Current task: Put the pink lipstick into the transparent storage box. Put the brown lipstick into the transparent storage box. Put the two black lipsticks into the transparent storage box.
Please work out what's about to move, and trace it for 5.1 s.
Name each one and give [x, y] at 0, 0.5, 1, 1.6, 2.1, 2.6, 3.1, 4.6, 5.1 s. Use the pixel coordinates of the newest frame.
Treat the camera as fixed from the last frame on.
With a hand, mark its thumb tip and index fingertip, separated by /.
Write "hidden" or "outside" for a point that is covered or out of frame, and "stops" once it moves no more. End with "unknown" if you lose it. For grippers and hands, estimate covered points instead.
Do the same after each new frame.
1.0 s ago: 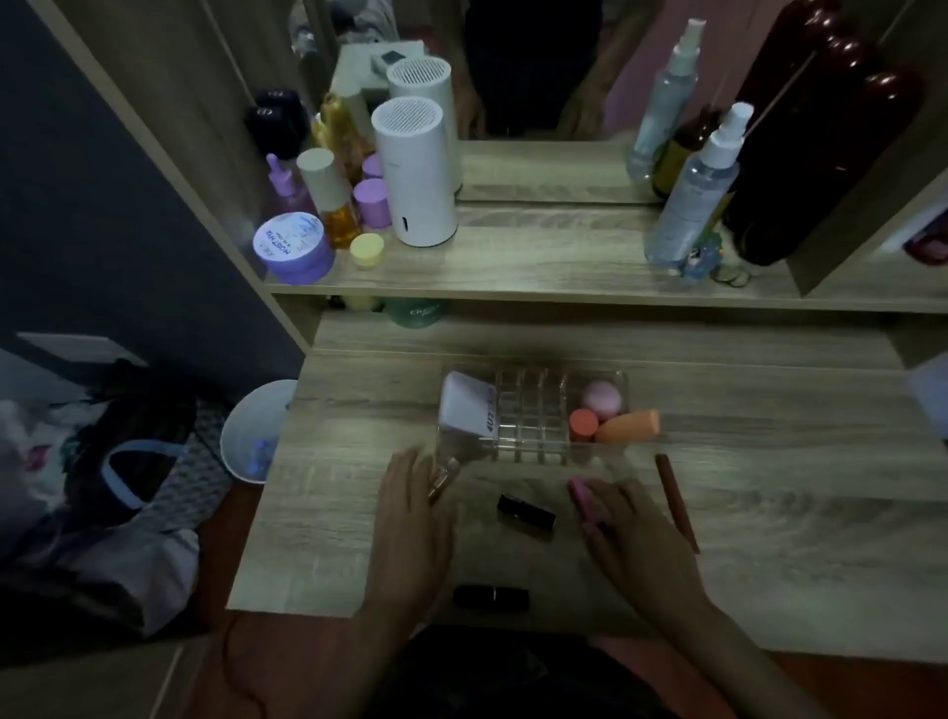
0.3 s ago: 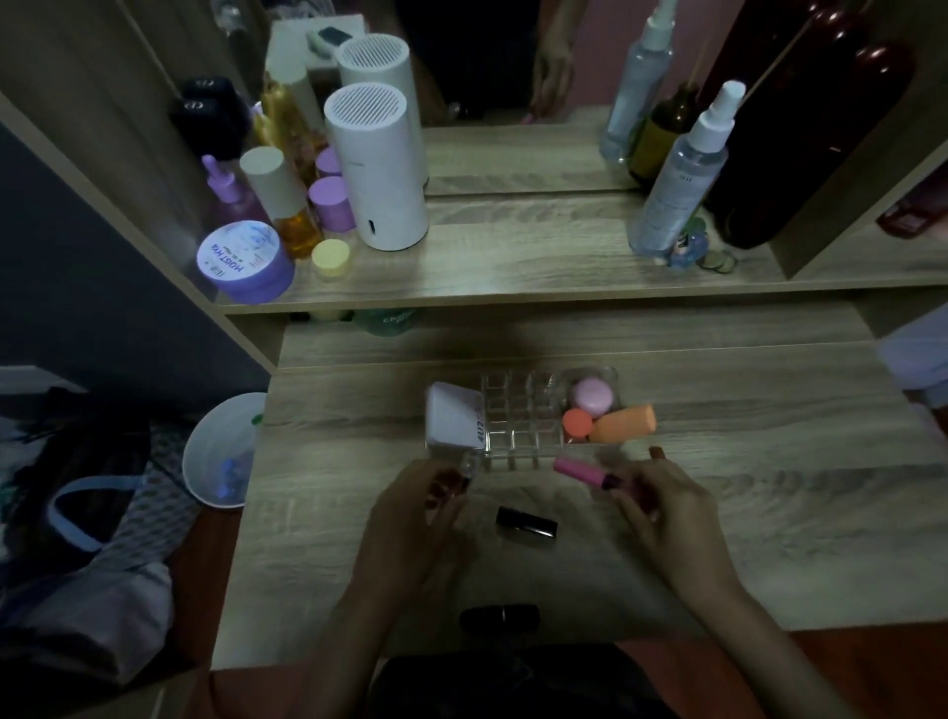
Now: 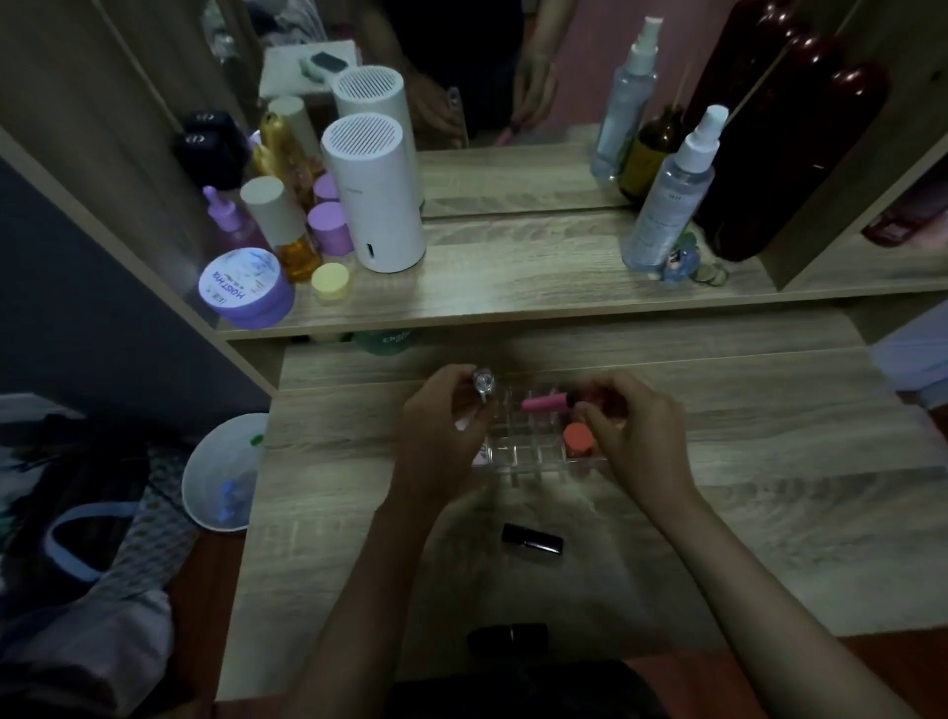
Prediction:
pink lipstick: [551, 402] [528, 388] stops
slim brown lipstick: [664, 476] [664, 476] [664, 476] [666, 490] [664, 525] [552, 380] [557, 387] hidden [573, 395]
black lipstick with silver trim: [532, 540] [532, 540] [532, 540] [532, 540] [532, 540] [532, 540] [532, 540] [529, 416] [523, 417]
black lipstick: [507, 639] [507, 639] [507, 639] [507, 639] [507, 639] [515, 634] [504, 575] [487, 411] [499, 418]
left hand: [489, 405]/[484, 377] [495, 397]/[501, 377] [501, 399]/[494, 371] [513, 420]/[457, 352] [543, 581]/[544, 538] [524, 622]/[523, 585] [517, 577]/[517, 547] [494, 418]/[495, 402] [500, 432]/[500, 408]
right hand: [579, 407]/[577, 389] [537, 393]/[527, 344] [532, 405]/[526, 348] [659, 503]/[655, 452] [643, 525]/[617, 477] [559, 397]/[553, 393] [553, 410]/[549, 385] [545, 420]/[526, 401] [525, 424]/[509, 401]

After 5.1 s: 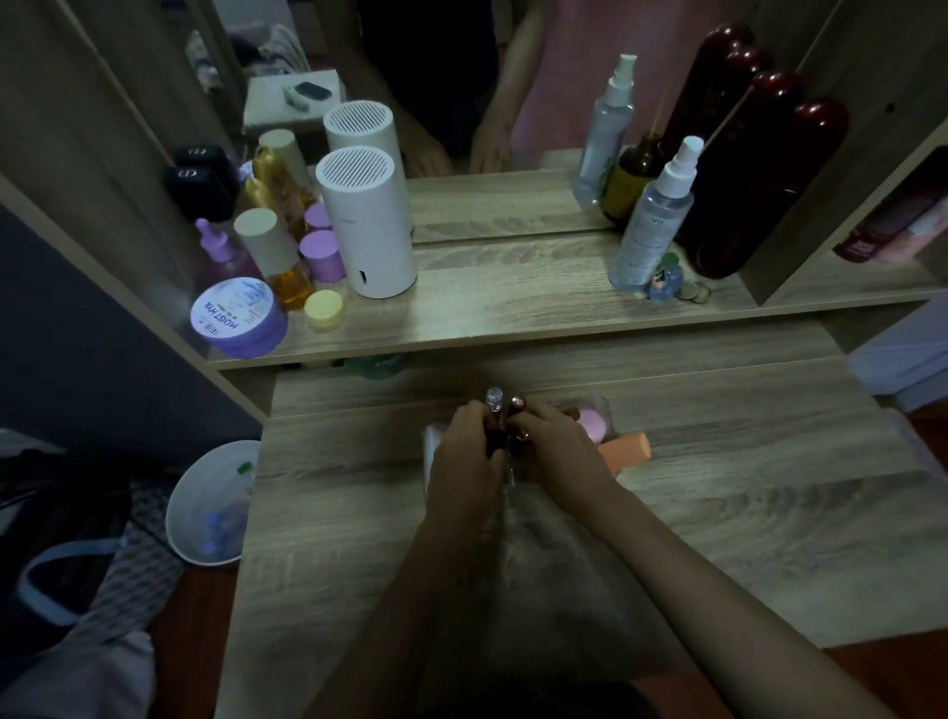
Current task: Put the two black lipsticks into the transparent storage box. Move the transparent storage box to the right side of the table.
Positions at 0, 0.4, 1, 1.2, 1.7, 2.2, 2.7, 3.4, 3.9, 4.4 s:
slim brown lipstick: [567, 414] [557, 415] [549, 386] [547, 394] [545, 395] [544, 405] stops
left hand: [497, 453]/[495, 429] [516, 426]/[494, 390] [524, 401]/[523, 383] [525, 400]/[523, 381] [524, 404]/[520, 367] [482, 447]/[485, 434] [499, 445]/[498, 430] [418, 424]/[412, 405] [387, 451]/[415, 453] [379, 452]/[423, 452]
right hand: [521, 444]/[504, 421] [571, 401]/[572, 376] [545, 390]/[548, 382] [543, 399]/[546, 388] [542, 395]/[547, 384] [529, 446]/[528, 422] [531, 440]/[523, 422] [611, 397]/[611, 401] [674, 415]/[615, 433] [676, 413]/[613, 435]

